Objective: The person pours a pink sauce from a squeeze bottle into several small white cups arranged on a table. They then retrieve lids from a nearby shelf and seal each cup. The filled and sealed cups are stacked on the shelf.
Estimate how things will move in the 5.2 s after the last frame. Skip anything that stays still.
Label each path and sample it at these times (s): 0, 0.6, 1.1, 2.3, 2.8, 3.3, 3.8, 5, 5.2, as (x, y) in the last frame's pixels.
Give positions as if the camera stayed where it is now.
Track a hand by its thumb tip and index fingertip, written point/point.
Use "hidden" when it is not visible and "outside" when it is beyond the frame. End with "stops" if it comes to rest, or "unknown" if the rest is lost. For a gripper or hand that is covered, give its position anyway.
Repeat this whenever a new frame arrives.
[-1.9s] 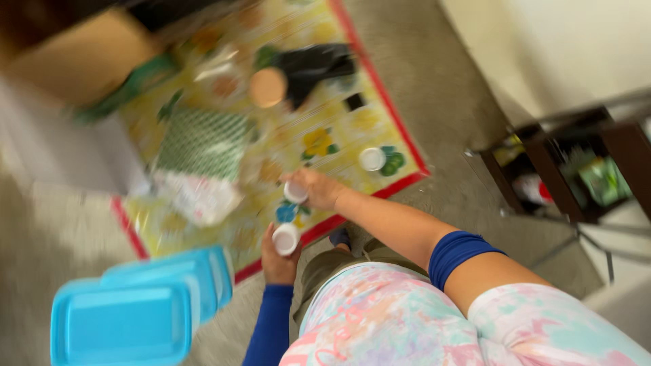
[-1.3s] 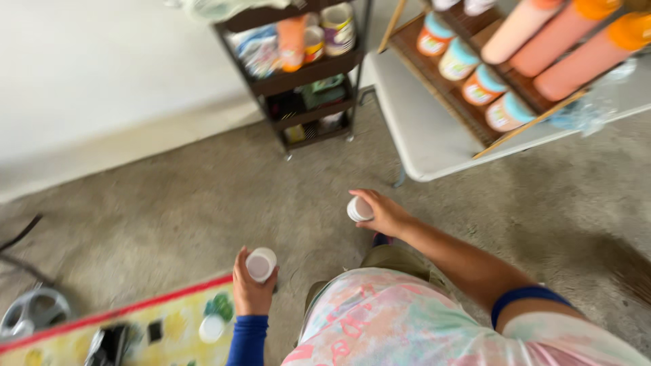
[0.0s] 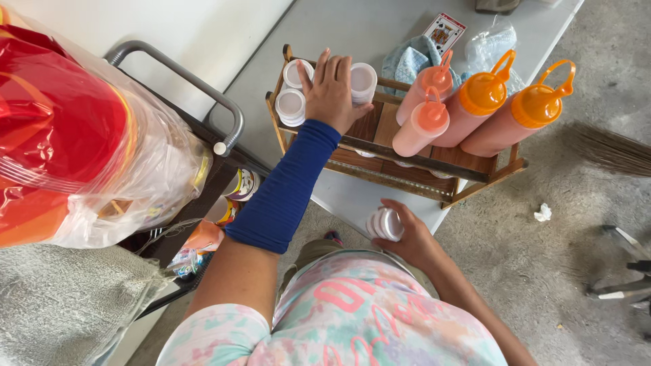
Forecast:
stack of white lidded cups: (361, 82) (349, 101) stops
stack of white lidded cups: (384, 224) (322, 127) (321, 124) (347, 132) stops
two-tier wooden condiment rack: (397, 150) (397, 150) (397, 150) (397, 150) (397, 150) (388, 145) (384, 162) (355, 161) (355, 161)
left hand: (371, 108)/(347, 54) (322, 159)/(321, 145) (327, 153)/(331, 147) (354, 234)/(349, 223) (371, 180)/(374, 176) (373, 167)/(370, 164) (356, 178)/(355, 173) (346, 227)/(341, 221) (357, 261)/(352, 258)
right hand: (373, 243)/(383, 200) (325, 148)/(336, 103) (326, 147)/(345, 112) (396, 238)/(398, 232) (500, 172)/(498, 164) (467, 143)/(470, 116) (463, 160)/(461, 149) (508, 115)/(521, 88) (494, 94)/(519, 56)

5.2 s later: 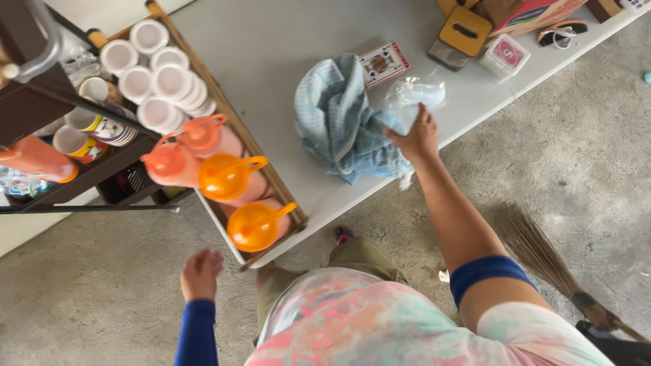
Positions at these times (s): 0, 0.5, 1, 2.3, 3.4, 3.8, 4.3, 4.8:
crumpled clear plastic bag: (415, 105) (420, 186) (348, 309) outside (111, 181) (147, 178) (156, 225) (156, 225)
left hand: (210, 256)/(210, 251) (353, 270)/(329, 237) (288, 325)/(279, 313) outside outside outside outside outside
right hand: (387, 134)/(419, 107) (399, 177)/(391, 174) (328, 320)/(323, 321) outside (136, 183)/(109, 162) (152, 182)/(157, 156) (150, 283)/(141, 269) outside

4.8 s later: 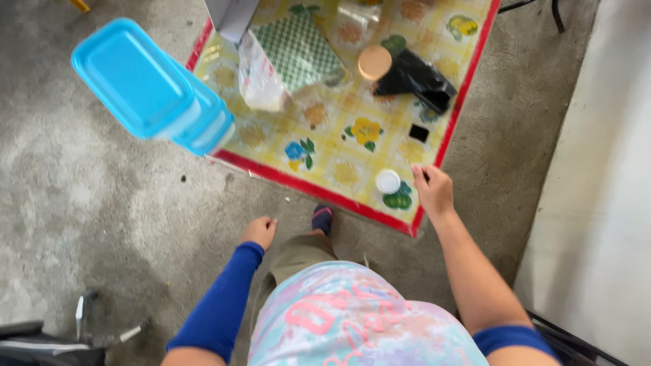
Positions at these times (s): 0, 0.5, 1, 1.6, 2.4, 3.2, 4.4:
clear plastic sleeve of small cups: (358, 20) (348, 0) (463, 108) (649, 241) (641, 233) hidden hidden
checkered paper wrappers in plastic packaging: (290, 56) (290, 56) (290, 56) (290, 56) (290, 56) (290, 56) (387, 8)
left hand: (276, 223)/(272, 228) (263, 227)/(264, 226) (395, 157)/(401, 111) (571, 251)/(588, 213) (456, 236)/(448, 208) (424, 207)/(415, 210) (375, 113)/(375, 105)
right hand: (415, 168)/(417, 176) (332, 35)/(339, 24) (421, 141)/(420, 134) (561, 245)/(588, 248) (601, 232)/(599, 236) (554, 162)/(569, 148) (389, 53)/(387, 35)

